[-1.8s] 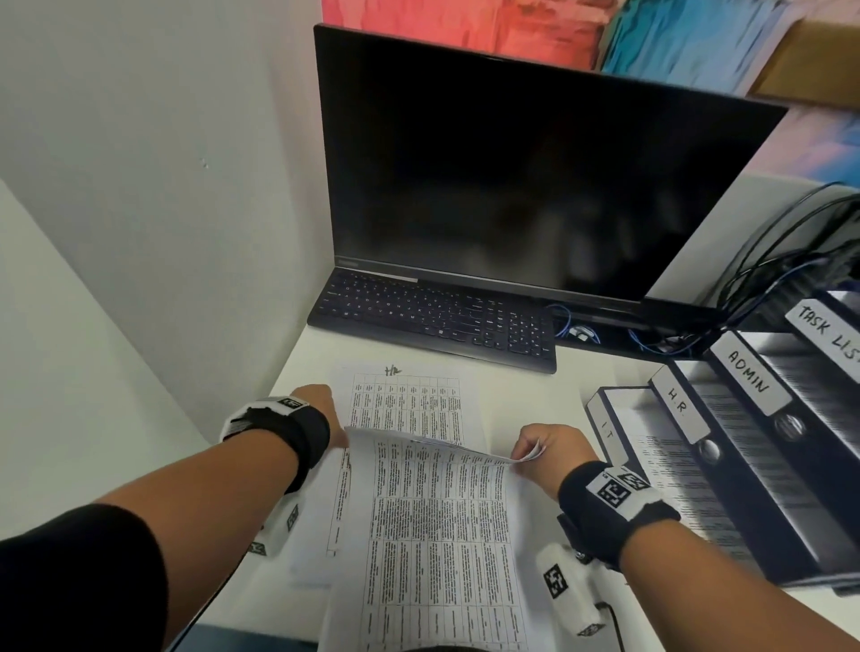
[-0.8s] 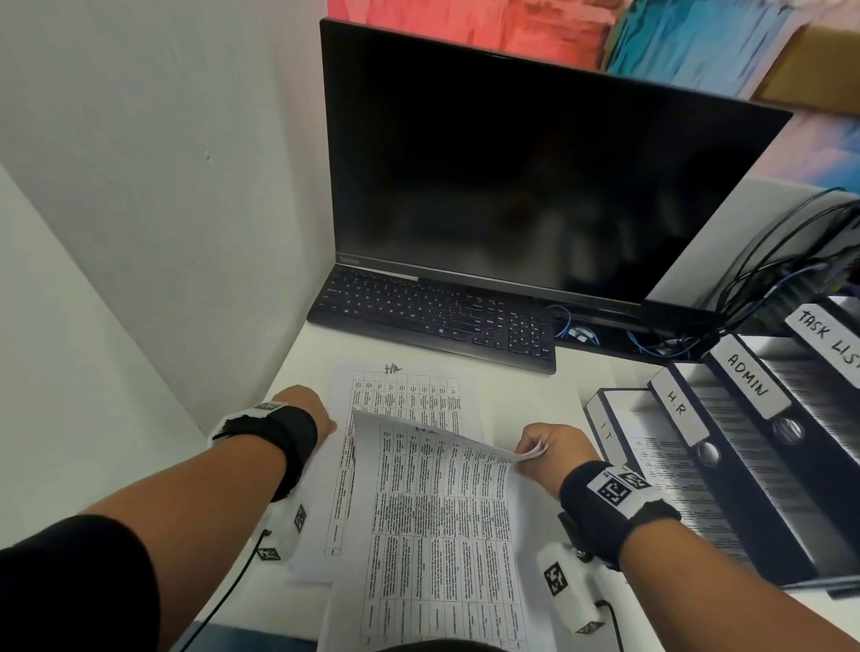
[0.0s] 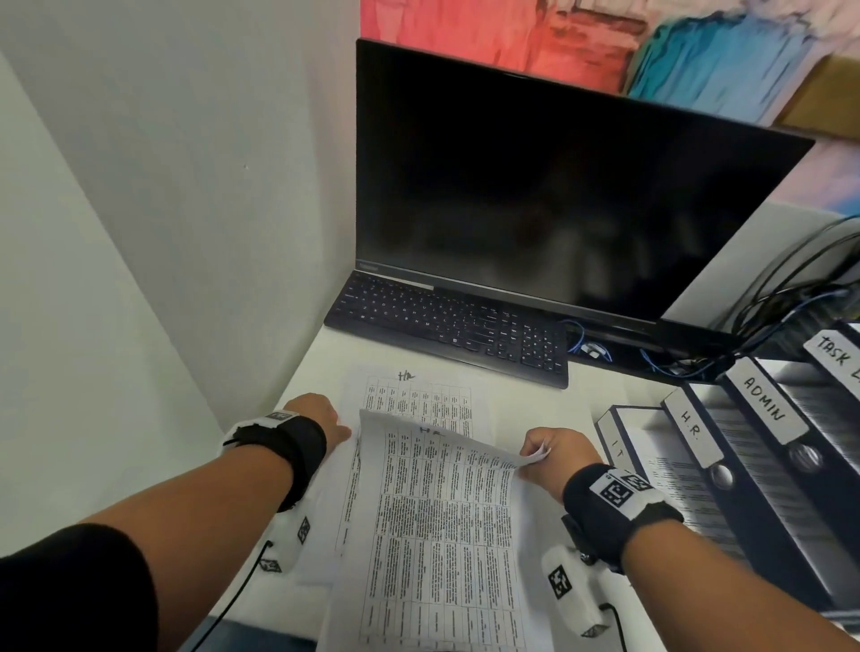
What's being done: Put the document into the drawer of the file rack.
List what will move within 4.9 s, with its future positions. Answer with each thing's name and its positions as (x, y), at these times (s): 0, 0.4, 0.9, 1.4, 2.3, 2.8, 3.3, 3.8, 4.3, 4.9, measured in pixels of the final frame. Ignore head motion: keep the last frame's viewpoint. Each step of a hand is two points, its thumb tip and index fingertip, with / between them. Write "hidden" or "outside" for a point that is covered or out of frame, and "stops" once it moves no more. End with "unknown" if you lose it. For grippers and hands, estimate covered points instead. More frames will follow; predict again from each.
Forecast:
stack of printed sheets marked HR: (439, 531) (436, 533) (438, 536) (435, 535) (430, 527) (433, 524) (449, 513) (467, 519) (465, 518) (485, 440)
left hand: (345, 426)/(326, 427) (341, 433)/(327, 438) (329, 436)/(326, 444) (342, 425)/(335, 429) (347, 394)/(362, 367) (366, 374)/(370, 376) (349, 381)/(374, 368) (409, 437)/(427, 422) (402, 415)/(414, 412) (430, 363)/(417, 329)
right hand: (523, 472)/(527, 469) (518, 474)/(522, 473) (518, 476)/(524, 476) (519, 477)/(521, 470) (516, 460)/(509, 450) (501, 462)/(508, 458) (524, 450)/(526, 445) (552, 461)/(554, 463) (524, 473)/(547, 445) (568, 405)/(566, 384)

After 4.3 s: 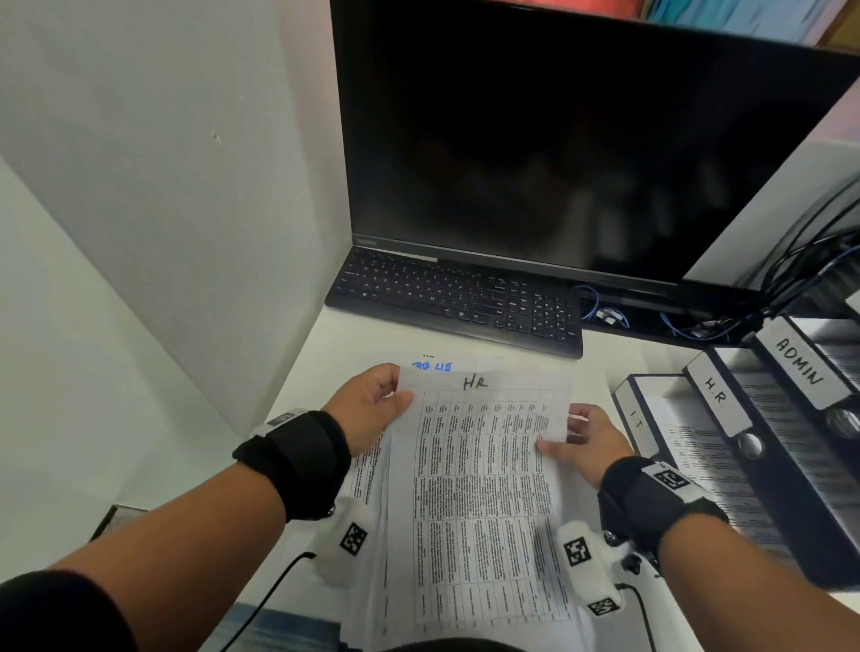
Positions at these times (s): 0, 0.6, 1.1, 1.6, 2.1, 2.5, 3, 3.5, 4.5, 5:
stack of printed sheets marked HR: (477, 497) (496, 421) (531, 369) (536, 371) (527, 370) (557, 388) (722, 320) (728, 415) (792, 447) (850, 480)
left hand: (407, 396)/(418, 392) (431, 343)/(416, 306) (461, 326)/(451, 284) (464, 297)/(472, 230) (452, 280)/(457, 235) (510, 269)/(516, 286) (565, 246)/(553, 270) (591, 354)/(602, 361) (715, 429)/(701, 388) (807, 472)/(787, 433)
right hand: (538, 449)/(561, 419) (582, 378)/(579, 356) (622, 316)/(647, 300) (668, 304)/(639, 265) (650, 303)/(620, 298) (649, 297)/(619, 292) outside outside outside outside

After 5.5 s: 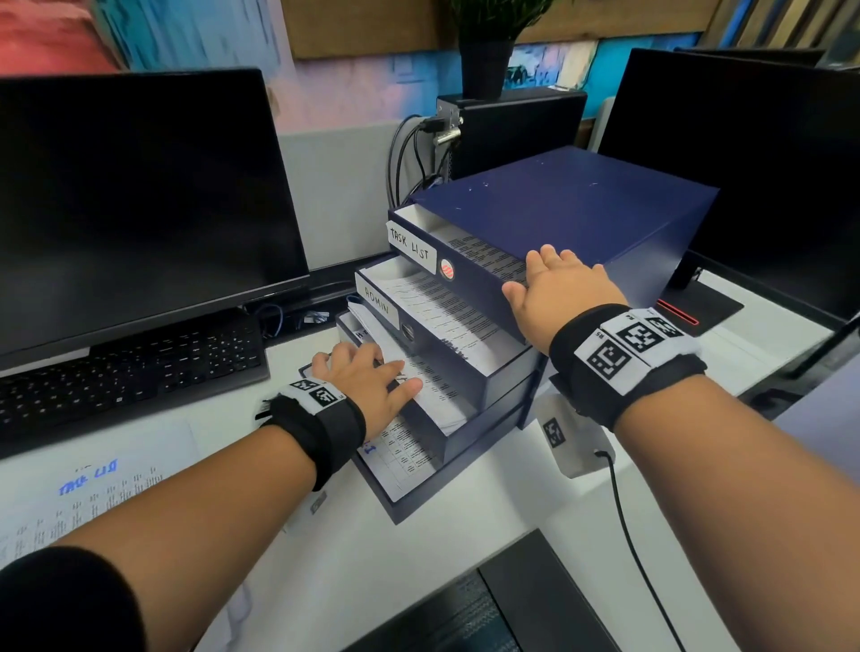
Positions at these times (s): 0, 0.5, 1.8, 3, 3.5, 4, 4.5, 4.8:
printed sheet marked Task List: (87, 511) (87, 511) (84, 608) (84, 603) (61, 533) (96, 472) (206, 284) (277, 264)
left hand: (417, 378)/(402, 366) (430, 382)/(407, 397) (8, 591)/outside (1, 554)/(21, 552) outside (4, 406)/(27, 416) (49, 291)/(92, 295) (149, 272)/(172, 277)
right hand: (509, 278)/(533, 248) (509, 278)/(532, 249) (162, 566)/(181, 539) (187, 565)/(189, 530) (167, 467)/(199, 428) (207, 369)/(211, 382) (434, 278)/(436, 270) (557, 288)/(550, 258)

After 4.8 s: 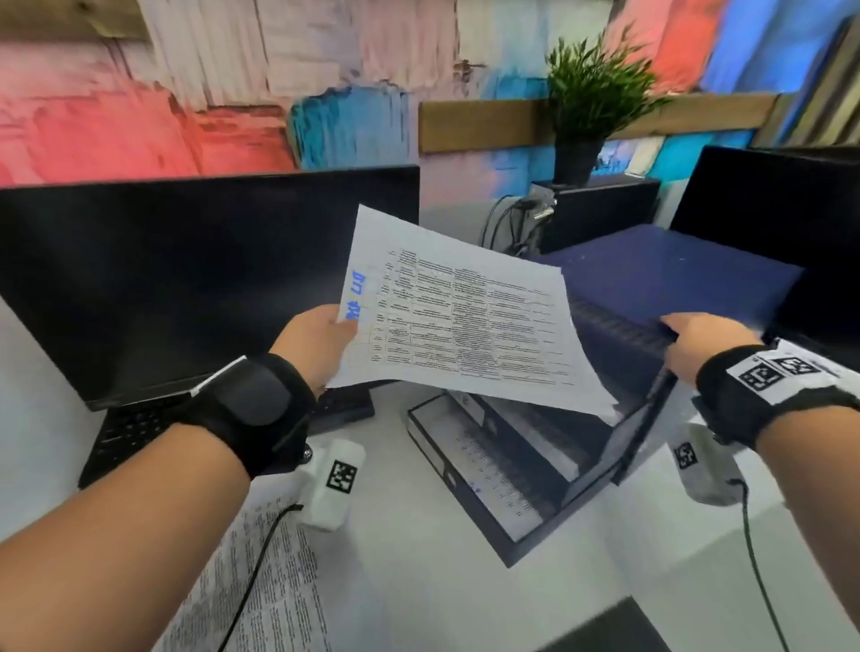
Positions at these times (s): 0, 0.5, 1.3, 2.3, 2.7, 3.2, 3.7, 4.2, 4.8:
printed sheet marked Task List: (464, 320) (496, 312) (499, 304) (561, 316) (576, 326) (589, 325) (579, 309) (579, 309) hidden
left hand: (355, 320)/(377, 325) (402, 305)/(428, 292) (403, 276)/(432, 269) (541, 296)/(535, 282) (567, 338)/(573, 301) (562, 362)/(596, 317) (512, 402)/(523, 341) (231, 578)/(208, 535) (192, 624)/(154, 604)
right hand: (679, 351)/(664, 325) (698, 339)/(666, 306) (691, 340)/(667, 324) (692, 347)/(665, 324) (692, 348)/(663, 317) (691, 353)/(663, 321) (683, 341)/(664, 323) (376, 463)/(374, 465) (323, 591)/(340, 550)

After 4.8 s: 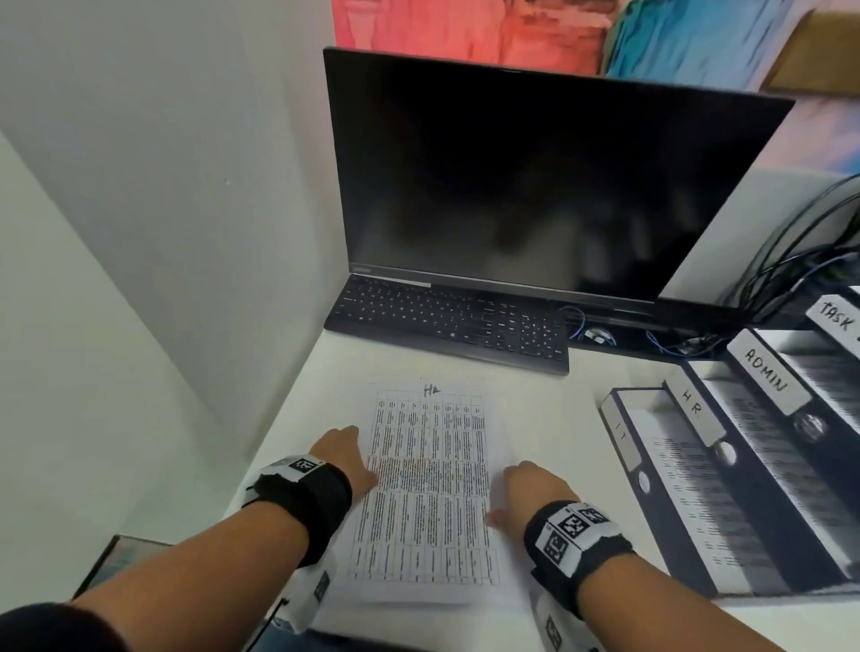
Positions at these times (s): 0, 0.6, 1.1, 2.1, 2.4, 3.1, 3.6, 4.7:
stack of printed sheets marked HR: (427, 487) (429, 489) (431, 488) (450, 528) (444, 538) (448, 534) (456, 516) (472, 403)
left hand: (378, 470)/(355, 439) (375, 483)/(353, 440) (380, 469)/(352, 387) (361, 432)/(393, 430) (357, 408)/(351, 380) (370, 425)/(372, 392) (402, 412)/(406, 409) (432, 316)/(438, 314)
right hand: (485, 509)/(505, 482) (484, 510)/(513, 463) (503, 500)/(505, 498) (523, 430)/(517, 428) (544, 458)/(530, 463) (552, 469)/(532, 470) (532, 456)/(530, 450) (579, 366)/(618, 331)

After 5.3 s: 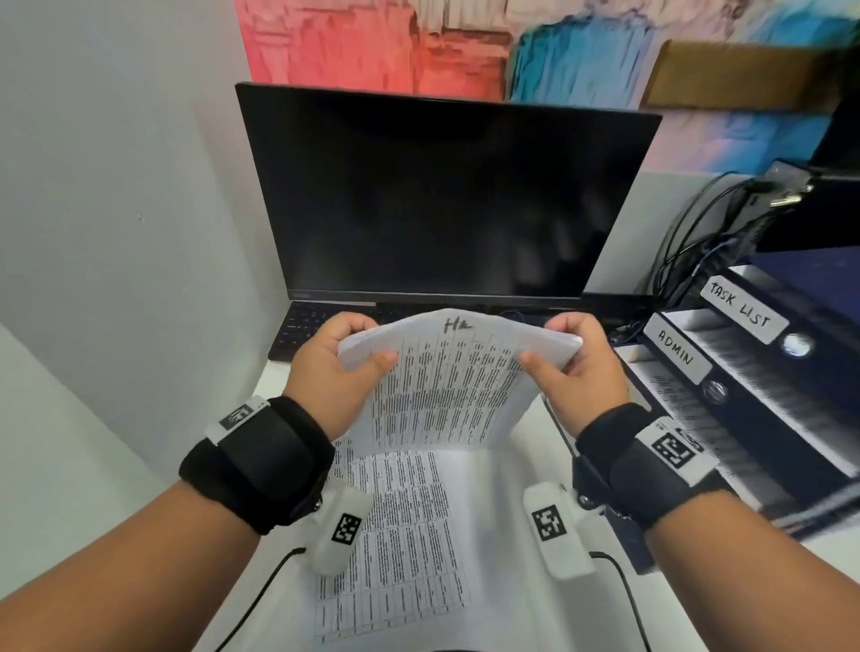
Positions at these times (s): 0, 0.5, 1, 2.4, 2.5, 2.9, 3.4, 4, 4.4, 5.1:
stack of printed sheets marked HR: (443, 383) (459, 394) (533, 320) (598, 392) (619, 400) (677, 427) (696, 437) (696, 443) (698, 434) (698, 434)
left hand: (392, 346)/(381, 339) (415, 310)/(436, 275) (463, 241)/(464, 268) (531, 374)/(523, 366) (563, 387)/(560, 379) (660, 416)/(649, 390) (705, 436)/(691, 412) (700, 459)/(694, 418) (526, 439)/(511, 407) (333, 492)/(292, 489)
right hand: (520, 348)/(546, 335) (536, 331)/(539, 332) (664, 371)/(671, 346) outside outside outside (856, 401)/outside (857, 400)/outside (815, 391)/outside (454, 507)/(472, 487)

